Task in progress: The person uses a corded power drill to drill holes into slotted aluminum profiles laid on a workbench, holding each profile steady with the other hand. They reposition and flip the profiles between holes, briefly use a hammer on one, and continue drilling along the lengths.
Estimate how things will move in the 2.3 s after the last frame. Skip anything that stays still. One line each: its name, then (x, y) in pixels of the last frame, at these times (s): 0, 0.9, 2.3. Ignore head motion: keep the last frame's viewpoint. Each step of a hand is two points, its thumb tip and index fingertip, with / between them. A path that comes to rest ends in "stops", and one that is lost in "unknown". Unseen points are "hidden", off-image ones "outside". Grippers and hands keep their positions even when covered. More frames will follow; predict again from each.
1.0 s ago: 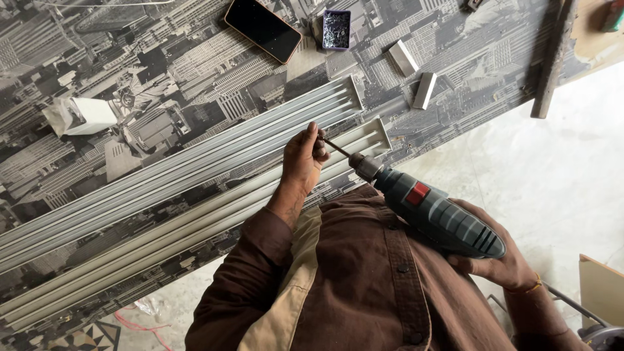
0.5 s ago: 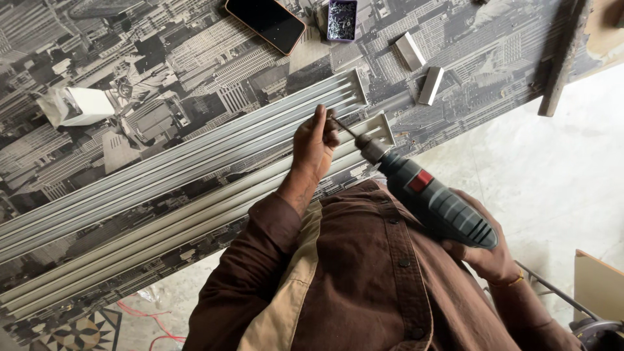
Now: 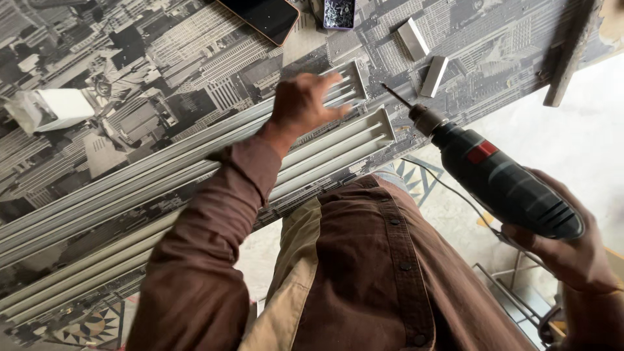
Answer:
dark green corded power drill: (497, 175) (459, 157) (452, 149)
left hand: (345, 106)/(338, 80) (359, 120)/(363, 74) (361, 104)/(371, 80)
right hand: (507, 229)/(521, 175) (477, 207)/(497, 142) (489, 206)/(472, 128)

